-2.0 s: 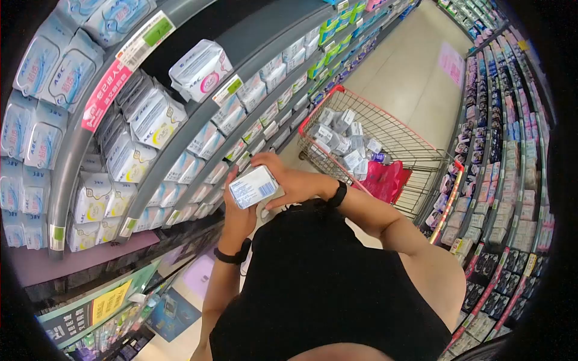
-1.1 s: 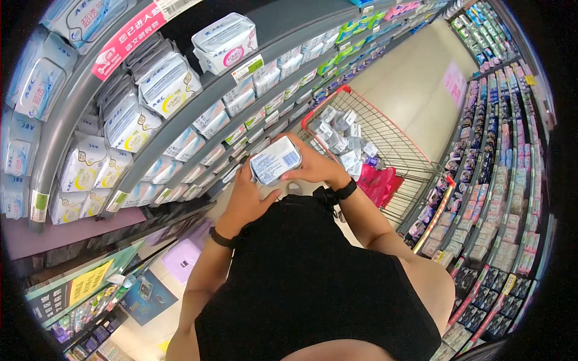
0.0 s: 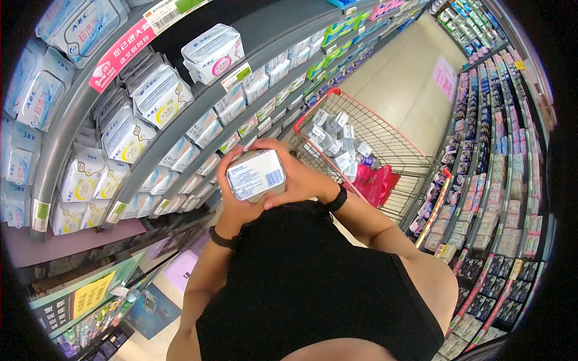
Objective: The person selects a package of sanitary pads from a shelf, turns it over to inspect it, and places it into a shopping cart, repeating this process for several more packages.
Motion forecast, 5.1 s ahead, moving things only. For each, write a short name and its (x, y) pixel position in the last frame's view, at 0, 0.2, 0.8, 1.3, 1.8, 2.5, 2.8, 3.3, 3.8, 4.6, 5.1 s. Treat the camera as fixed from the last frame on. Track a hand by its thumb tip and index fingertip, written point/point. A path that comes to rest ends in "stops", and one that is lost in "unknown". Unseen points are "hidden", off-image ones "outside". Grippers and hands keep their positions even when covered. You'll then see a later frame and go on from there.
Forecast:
white and yellow sanitary pad pack: (256, 175) (249, 181) (252, 178) (250, 179) (269, 175) (268, 169) (269, 163) (339, 151) (351, 185) hidden hidden
left hand: (277, 194)/(231, 151) (273, 207)/(221, 149) (242, 189)/(244, 155) (228, 181)/(247, 163) (257, 173)/(268, 158) (272, 193)/(254, 149) (274, 179)/(254, 155) (331, 166)/(324, 140) (336, 178)/(332, 165) (253, 213)/(246, 198) (197, 243)/(189, 229)
right hand: (268, 209)/(257, 145) (270, 226)/(258, 151) (266, 211)/(272, 152) (268, 207)/(271, 157) (282, 188)/(281, 166) (276, 176)/(280, 153) (285, 178)/(288, 138) (354, 149)/(343, 147) (363, 181)/(353, 180) (295, 122)/(295, 119) (120, 195)/(90, 169)

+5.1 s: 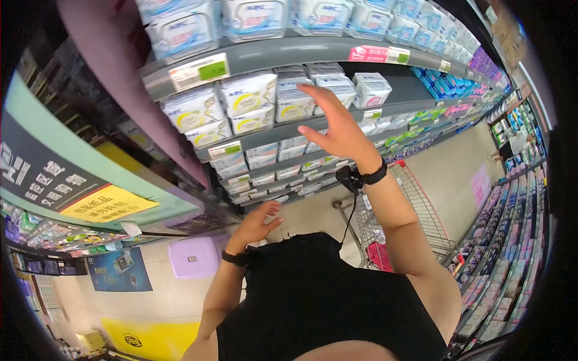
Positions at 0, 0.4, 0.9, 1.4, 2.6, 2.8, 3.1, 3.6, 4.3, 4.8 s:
white and yellow sanitary pad pack: (337, 91) (337, 91) (332, 95) (344, 92) (349, 202) (361, 200) (375, 193) (390, 185) (391, 188) (394, 193)
left hand: (281, 221)/(278, 206) (251, 229)/(249, 216) (251, 226)/(250, 213) (275, 226)/(275, 214) (352, 212)/(347, 187) (354, 198)/(346, 179) (379, 200)/(373, 176) (392, 191)/(384, 172) (403, 198)/(393, 177) (395, 196)/(390, 176)
right hand: (306, 129)/(304, 91) (269, 104)/(276, 59) (318, 114)/(330, 80) (331, 104)/(342, 86) (357, 202)/(349, 190) (373, 203)/(369, 186) (389, 183)/(379, 179) (401, 192)/(401, 170) (398, 193)/(392, 176) (407, 200)/(405, 183)

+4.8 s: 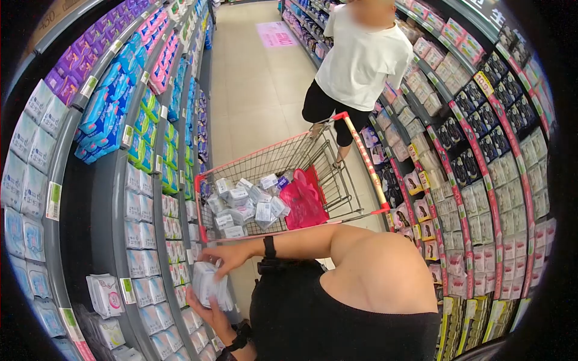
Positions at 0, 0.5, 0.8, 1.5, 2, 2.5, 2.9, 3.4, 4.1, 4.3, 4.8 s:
left hand: (211, 296)/(189, 288) (205, 304)/(185, 294) (203, 306)/(182, 297) (209, 301)/(186, 293) (212, 299)/(190, 294) (215, 299)/(193, 294) (213, 296)/(191, 291) (211, 295)/(191, 291) (217, 295)/(193, 290) (217, 296)/(194, 292) (220, 300)/(196, 294)

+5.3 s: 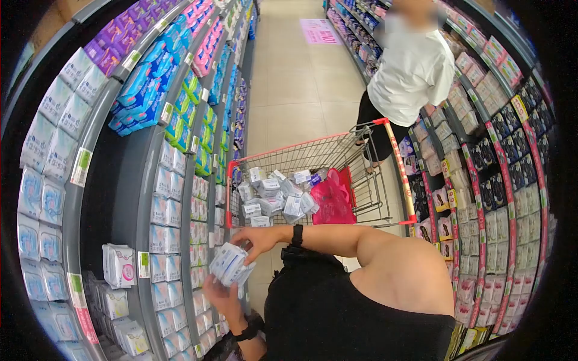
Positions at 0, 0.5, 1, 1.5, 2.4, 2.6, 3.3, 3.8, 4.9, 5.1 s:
white and yellow sanitary pad pack: (231, 264) (234, 268) (243, 264) (251, 258) (228, 305) (223, 311) (242, 315) (251, 296) (258, 224) (256, 225)
left hand: (235, 283)/(210, 274) (243, 284)/(217, 277) (249, 279)/(225, 274) (257, 271)/(228, 258) (240, 315)/(210, 301) (233, 326)/(206, 309) (248, 326)/(233, 308) (241, 302)/(239, 287) (249, 240)/(231, 230) (247, 241)/(226, 232)
right hand: (247, 265)/(230, 251) (251, 265)/(230, 253) (256, 261)/(238, 251) (264, 257)/(247, 244) (245, 314)/(225, 293) (239, 321)/(220, 300) (257, 329)/(244, 301) (266, 309)/(251, 291) (270, 219)/(258, 204) (269, 222)/(256, 208)

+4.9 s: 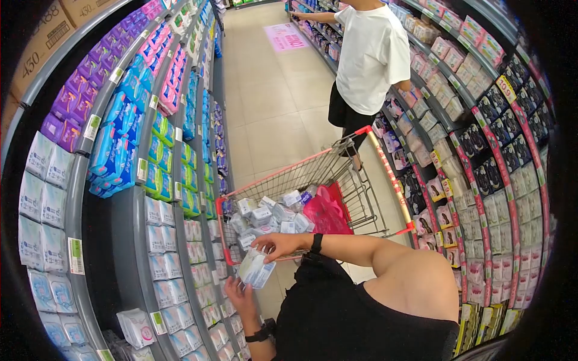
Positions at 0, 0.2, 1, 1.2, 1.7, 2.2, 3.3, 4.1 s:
white and yellow sanitary pad pack: (256, 268) (254, 269) (250, 285) (252, 288) (263, 279) (269, 268) (281, 221) (272, 266)
left hand: (250, 285)/(231, 277) (248, 286)/(227, 279) (247, 299)/(229, 295) (250, 301)/(230, 298) (264, 294)/(241, 289) (270, 280)/(247, 275) (162, 351)/(144, 348) (280, 273)/(257, 262)
right hand: (266, 263)/(252, 248) (266, 267)/(250, 254) (262, 279)/(246, 267) (263, 282)/(251, 272) (273, 275)/(264, 267) (282, 264)/(271, 256) (291, 220)/(277, 221) (286, 269)/(272, 261)

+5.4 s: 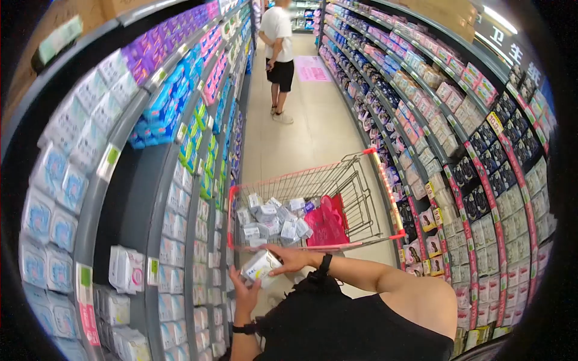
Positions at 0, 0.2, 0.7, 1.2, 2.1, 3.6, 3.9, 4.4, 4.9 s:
white and yellow sanitary pad pack: (261, 268) (257, 272) (264, 271) (304, 228) stops
white and yellow sanitary pad pack: (115, 308) (115, 308) (115, 308) (115, 308) (115, 308) (230, 333) (247, 352) (233, 318) (239, 286)
left hand: (263, 281)/(237, 265) (263, 287)/(249, 273) (250, 283)/(236, 267) (241, 275)/(241, 272) (239, 315)/(231, 314) outside/(209, 359) (246, 359)/(227, 349) (246, 324)/(215, 318) (243, 291)/(217, 289)
right hand: (271, 275)/(259, 249) (267, 287)/(251, 255) (269, 266)/(263, 256) (291, 214)/(282, 226) (153, 318)/(143, 313) (223, 329)/(222, 330) (230, 338)/(233, 345) (233, 306)/(232, 307) (237, 267)/(231, 271)

